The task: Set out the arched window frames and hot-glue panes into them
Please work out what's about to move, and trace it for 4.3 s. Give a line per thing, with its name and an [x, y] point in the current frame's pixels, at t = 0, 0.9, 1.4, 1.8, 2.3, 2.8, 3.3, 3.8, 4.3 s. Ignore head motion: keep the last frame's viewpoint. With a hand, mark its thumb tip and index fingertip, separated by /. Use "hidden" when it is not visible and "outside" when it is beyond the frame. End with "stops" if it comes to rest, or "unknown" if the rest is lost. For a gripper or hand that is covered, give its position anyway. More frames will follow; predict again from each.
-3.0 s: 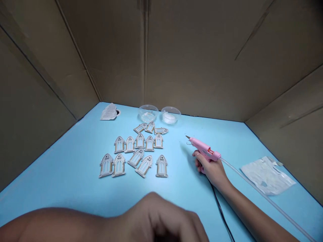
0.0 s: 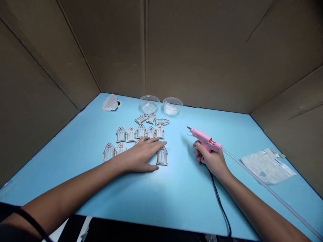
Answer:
pink hot glue gun: [206, 141] [208, 151] [207, 146] [210, 142] stops
arched wooden window frame: [162, 156] [162, 156] [162, 171] [164, 172] [166, 147] stops
left hand: [157, 166]/[167, 145] [159, 162]/[162, 160] [158, 175]/[166, 160] [156, 172]/[169, 165] [146, 164]/[154, 149] [148, 174]/[149, 165] [150, 166]/[146, 165] [155, 173]/[155, 172] [152, 176]/[154, 165]
right hand: [194, 143]/[194, 147] [192, 153]/[192, 158] [194, 148]/[194, 152] [197, 144]/[197, 148] stops

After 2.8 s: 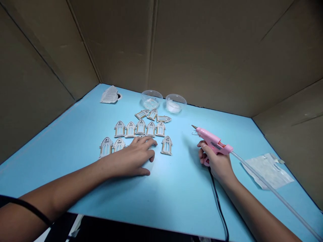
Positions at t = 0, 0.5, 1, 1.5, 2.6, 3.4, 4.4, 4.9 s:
left hand: [146, 173]/[148, 163] [148, 165]/[145, 163] [154, 171]/[153, 171] [150, 175]/[153, 163] [165, 236]/[163, 236] [170, 142]/[171, 138] [168, 148]/[168, 144] [161, 158]/[168, 142]

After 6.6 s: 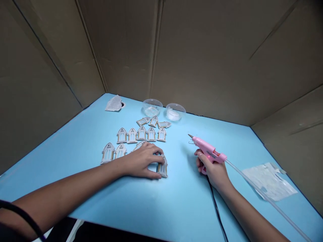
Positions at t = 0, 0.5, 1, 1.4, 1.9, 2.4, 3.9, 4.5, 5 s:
pink hot glue gun: [208, 150] [208, 150] [209, 153] [208, 152] [207, 151] [207, 153] [204, 158] [206, 157] [202, 164]
arched wooden window frame: [162, 167] [164, 168] [165, 156] [162, 160] [162, 160] [162, 161] [162, 162] [163, 165] [165, 157]
left hand: [160, 180]/[162, 167] [159, 180]/[162, 169] [159, 166]/[161, 161] [159, 170]/[163, 166] [160, 173]/[162, 165] [163, 171]/[163, 167] [162, 172]/[162, 168] [160, 177]/[160, 170] [163, 167]/[162, 165]
right hand: [196, 152]/[195, 156] [196, 152]/[195, 155] [196, 153]/[196, 158] [196, 153]/[195, 157] [195, 153]/[194, 157] [195, 155]/[194, 159] [192, 160]/[191, 164] [193, 159]/[192, 163] [191, 166]/[190, 167]

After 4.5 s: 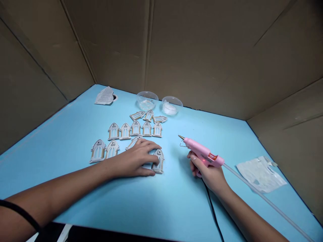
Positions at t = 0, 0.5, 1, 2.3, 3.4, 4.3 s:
pink hot glue gun: [202, 153] [198, 161] [196, 163] [194, 170] [197, 175] [197, 176]
arched wooden window frame: [158, 162] [160, 154] [163, 159] [162, 159] [165, 159] [165, 159]
left hand: [155, 175]/[154, 167] [157, 165]/[157, 162] [159, 176]/[156, 162] [158, 174]/[161, 167] [161, 177]/[162, 169] [162, 177]/[162, 169]
right hand: [189, 155]/[188, 159] [187, 162]/[186, 164] [182, 168]/[182, 168] [183, 174]/[193, 179] [187, 174]/[195, 184] [187, 175]/[195, 184]

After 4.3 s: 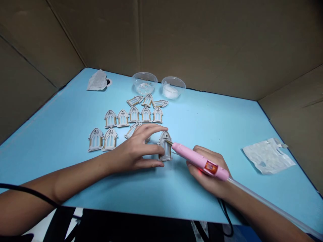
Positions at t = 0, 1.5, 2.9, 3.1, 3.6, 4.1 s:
pink hot glue gun: [199, 162] [197, 148] [209, 131] stops
arched wooden window frame: [165, 147] [163, 147] [157, 157] [157, 153] [156, 151] [158, 149]
left hand: [162, 164]/[162, 156] [160, 164]/[160, 157] [151, 166]/[165, 139] [153, 158]/[163, 138] [146, 128]/[137, 135] [147, 151]/[153, 148]
right hand: [189, 161]/[198, 170] [184, 156]/[184, 160] [198, 134]/[196, 136] stops

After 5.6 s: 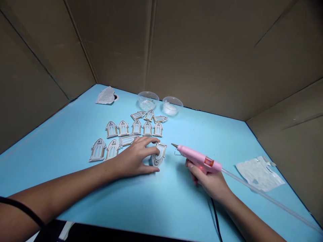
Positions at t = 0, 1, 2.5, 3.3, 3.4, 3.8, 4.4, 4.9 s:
pink hot glue gun: [198, 159] [193, 172] [194, 173] [202, 149] stops
arched wooden window frame: [158, 155] [163, 161] [163, 160] [155, 162] [155, 163] [156, 162] [154, 163] [159, 158]
left hand: [157, 170]/[155, 157] [162, 179]/[163, 162] [162, 178]/[162, 161] [154, 178]/[161, 154] [154, 182]/[165, 156] [152, 157]/[141, 161] [145, 163]/[164, 156] [154, 171]/[149, 154]
right hand: [186, 163]/[188, 166] [188, 172]/[193, 179] [190, 173]/[197, 181] [190, 150]/[187, 155] [190, 151]/[187, 156] [192, 151]/[190, 155] stops

